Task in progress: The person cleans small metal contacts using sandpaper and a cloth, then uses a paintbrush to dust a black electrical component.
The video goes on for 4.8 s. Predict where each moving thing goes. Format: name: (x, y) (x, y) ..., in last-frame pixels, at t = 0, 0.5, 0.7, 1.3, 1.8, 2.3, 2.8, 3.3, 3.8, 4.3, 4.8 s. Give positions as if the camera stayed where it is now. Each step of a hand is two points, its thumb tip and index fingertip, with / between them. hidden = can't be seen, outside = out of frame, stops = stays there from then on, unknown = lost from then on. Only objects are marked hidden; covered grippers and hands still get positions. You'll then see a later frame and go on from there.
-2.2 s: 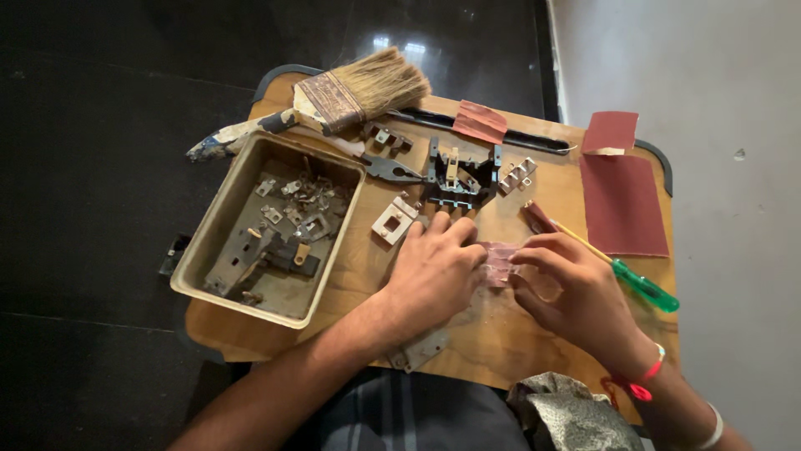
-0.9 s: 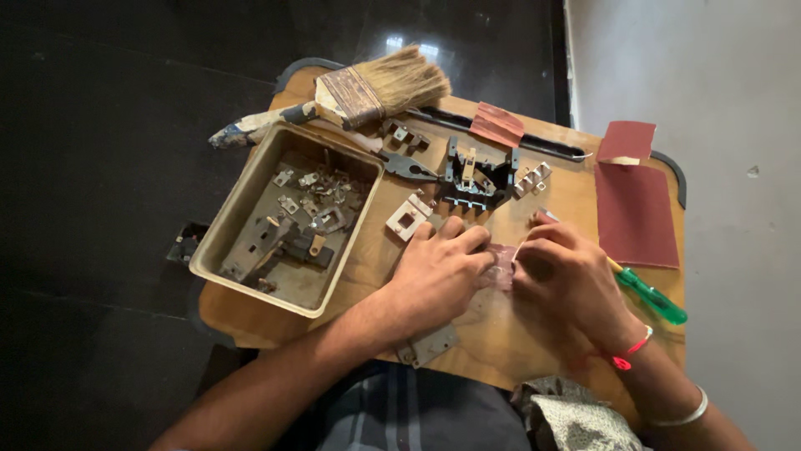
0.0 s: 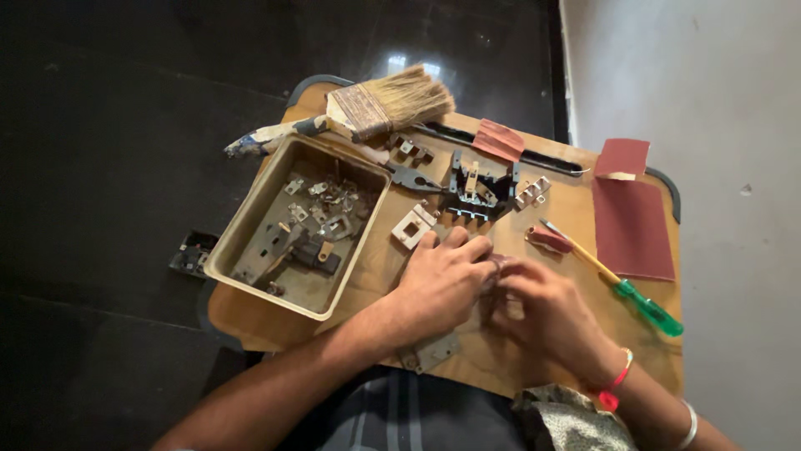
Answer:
small slotted metal contact: hidden hidden hidden (502, 277) hidden hidden hidden (536, 272) (498, 277) stops
left hand: (468, 291)/(490, 271) (484, 290)/(488, 274) (479, 294)/(485, 276) (470, 294)/(482, 275) (474, 295)/(486, 275) (476, 294)/(487, 274) (473, 293)/(493, 267) (489, 293)/(492, 270) (485, 282)/(484, 272) (472, 287)/(479, 275) (472, 285)/(488, 267)
right hand: (495, 316)/(496, 288) (506, 309)/(502, 286) (521, 273)/(525, 260) (508, 288)/(514, 265) (508, 293)/(514, 267) (508, 286)/(512, 263) (497, 315)/(496, 284) (543, 285)/(549, 273) (502, 306)/(502, 284) (499, 303)/(498, 283) (500, 309)/(503, 287)

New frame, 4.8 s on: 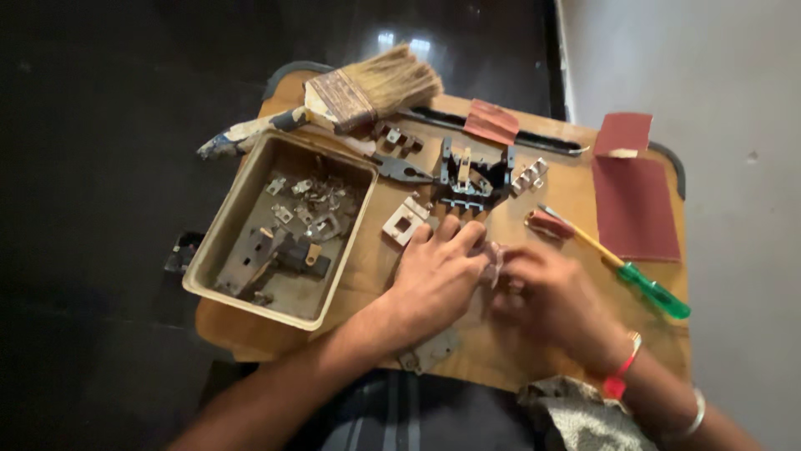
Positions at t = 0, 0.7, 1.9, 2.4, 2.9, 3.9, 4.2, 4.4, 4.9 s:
small slotted metal contact: (496, 269) (499, 267) hidden hidden hidden hidden hidden (503, 273) (537, 254)
worn sandpaper square: (492, 262) (494, 264) (494, 264) (495, 260) (496, 255) (500, 257) (503, 262) (503, 263) (512, 265)
left hand: (470, 278)/(486, 259) (462, 284)/(477, 271) (465, 285)/(475, 271) (466, 283)/(479, 265) (472, 279)/(481, 264) (474, 278)/(481, 265) (469, 279)/(481, 268) (469, 281)/(479, 266) (488, 280)/(483, 263)
right hand: (500, 302)/(503, 279) (501, 282)/(502, 266) (509, 285)/(501, 274) (495, 301)/(501, 282) (492, 303)/(497, 287) (499, 308)/(502, 284) (517, 283)/(525, 277) (502, 303)/(512, 286) (560, 251)/(562, 244)

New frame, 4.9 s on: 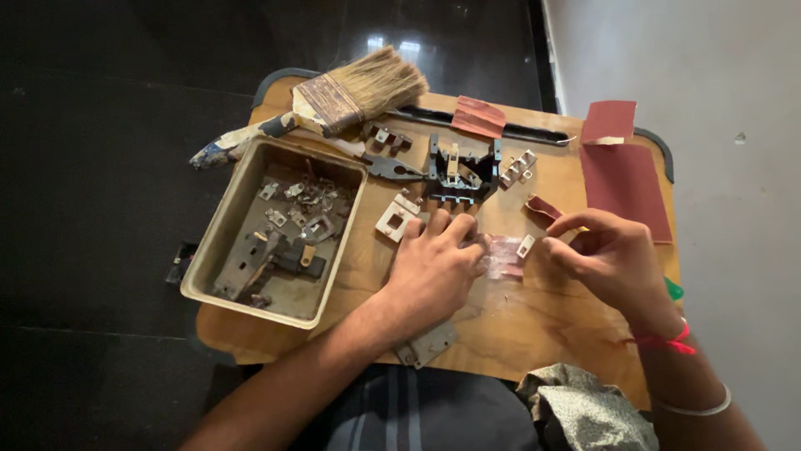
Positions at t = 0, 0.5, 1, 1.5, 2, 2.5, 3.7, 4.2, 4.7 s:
small slotted metal contact: (526, 246) (535, 234) (537, 255) (554, 259) (546, 269) (558, 299) (563, 280) (566, 284) (569, 288)
worn sandpaper square: (499, 257) (496, 256) (517, 247) stops
grey patterned cloth: (582, 411) (582, 411) (582, 411) (611, 372) (577, 358) stops
left hand: (479, 274)/(473, 258) (475, 271)/(478, 249) (519, 262)/(512, 256) (542, 276)/(533, 267) (543, 282)/(538, 275) (555, 308)/(553, 296) (562, 294)/(543, 287) (566, 282)/(565, 268) (565, 288)/(572, 283)
right hand: (548, 242)/(549, 235) (560, 232)/(552, 233) (564, 262)/(553, 270) (630, 350)/(612, 325) (558, 278)/(545, 259) (586, 268)/(576, 269) (586, 276)/(583, 245) (591, 288)/(604, 231) (587, 296)/(596, 242)

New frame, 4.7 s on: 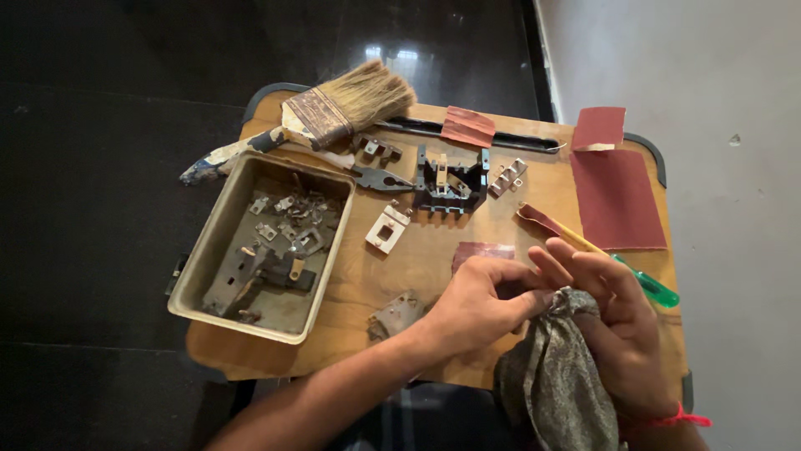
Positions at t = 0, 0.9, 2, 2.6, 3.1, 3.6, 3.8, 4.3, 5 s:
small slotted metal contact: (458, 185) hidden (531, 243) (532, 262) (538, 281) (538, 302) stops
worn sandpaper square: (483, 256) (483, 256) (483, 256) (486, 259) (488, 262) (483, 273) (483, 267) (484, 265) (487, 273)
grey patterned cloth: (561, 376) (563, 400) (568, 379) stops
left hand: (548, 299)/(557, 294) (445, 191)/(463, 180) (513, 231)/(521, 235) (513, 253)/(521, 258) (463, 251)/(456, 231) (453, 281)/(450, 256) (457, 276)/(454, 262) (458, 278)/(453, 261) (466, 281)/(467, 257)
right hand: (570, 308)/(577, 252) (577, 335)/(567, 331) (565, 290)/(565, 262) (556, 274)/(543, 266) (556, 281)/(551, 271) (558, 288)/(558, 272) (555, 288)/(551, 269) (501, 275)/(512, 270) (507, 280)/(512, 263)

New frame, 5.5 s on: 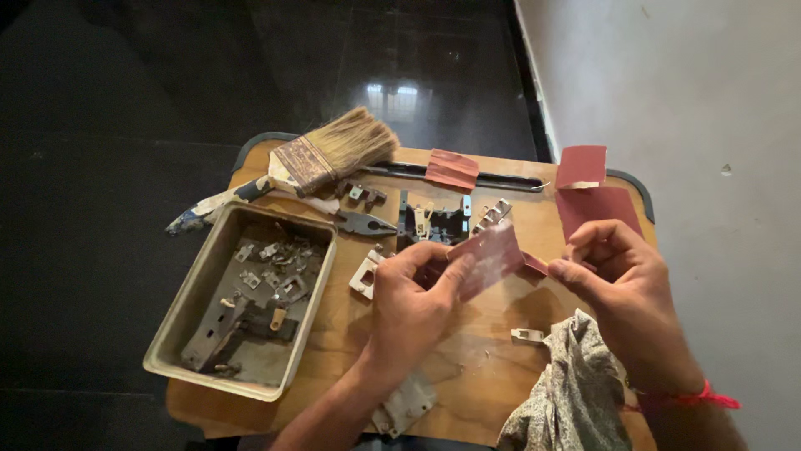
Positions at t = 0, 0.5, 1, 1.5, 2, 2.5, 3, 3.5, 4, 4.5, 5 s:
small slotted metal contact: (527, 336) (527, 336) (527, 336) (527, 336) (527, 336) (527, 332) (542, 290) (527, 302) (508, 301) (492, 293) hidden
worn sandpaper square: (486, 259) (493, 255) (498, 260) (499, 262) (488, 295) (461, 288) (466, 296) (464, 282) (464, 282) (464, 282) (473, 297)
left hand: (470, 262)/(467, 263) (477, 259)/(476, 255) (481, 265)/(484, 260) (484, 268)/(483, 264) (472, 296)/(470, 284) (434, 304)/(440, 270) (447, 305)/(448, 273) (510, 305)/(511, 308) (488, 314)/(493, 323) (484, 301)/(481, 302) (480, 361)/(465, 313)
right hand: (551, 267)/(563, 241) (572, 258)/(623, 166) (569, 262)/(617, 205) (581, 269)/(609, 222) (580, 296)/(566, 264) (537, 345)/(526, 328) (556, 291)/(554, 283) (538, 310)/(578, 315) (540, 351)/(556, 328) (510, 311)/(508, 283) (488, 296)/(473, 271)

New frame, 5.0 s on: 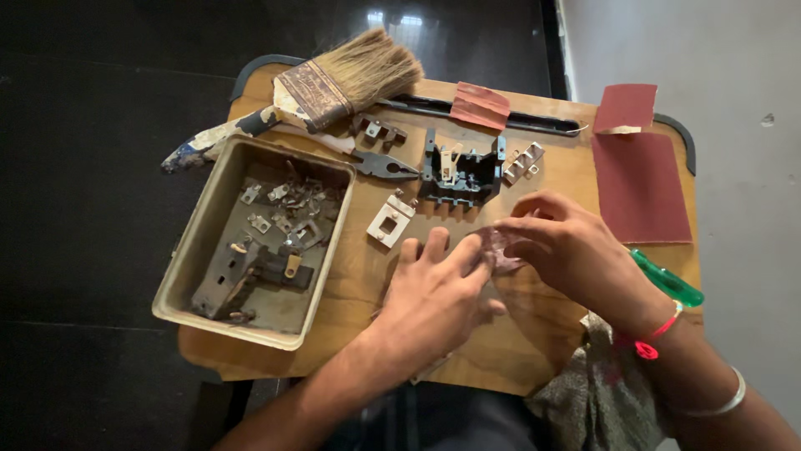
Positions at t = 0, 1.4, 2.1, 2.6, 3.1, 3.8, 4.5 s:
small slotted metal contact: hidden (489, 242) (524, 228) (502, 250) (508, 238) (521, 236) (495, 256)
small rolled sandpaper scrap: (559, 215) (559, 215) (546, 195) (559, 198) stops
left hand: (497, 315)/(483, 266) (481, 371)/(476, 279) (476, 372)/(484, 284) (487, 313)/(479, 278) (481, 279)/(470, 273) (478, 275)/(477, 270) (481, 266)/(489, 245)
right hand: (511, 249)/(497, 223) (486, 259)/(496, 252) (517, 244)/(527, 239) (507, 269)/(511, 260) (509, 261)/(511, 246) (523, 259)/(520, 242) (505, 285)/(506, 269)

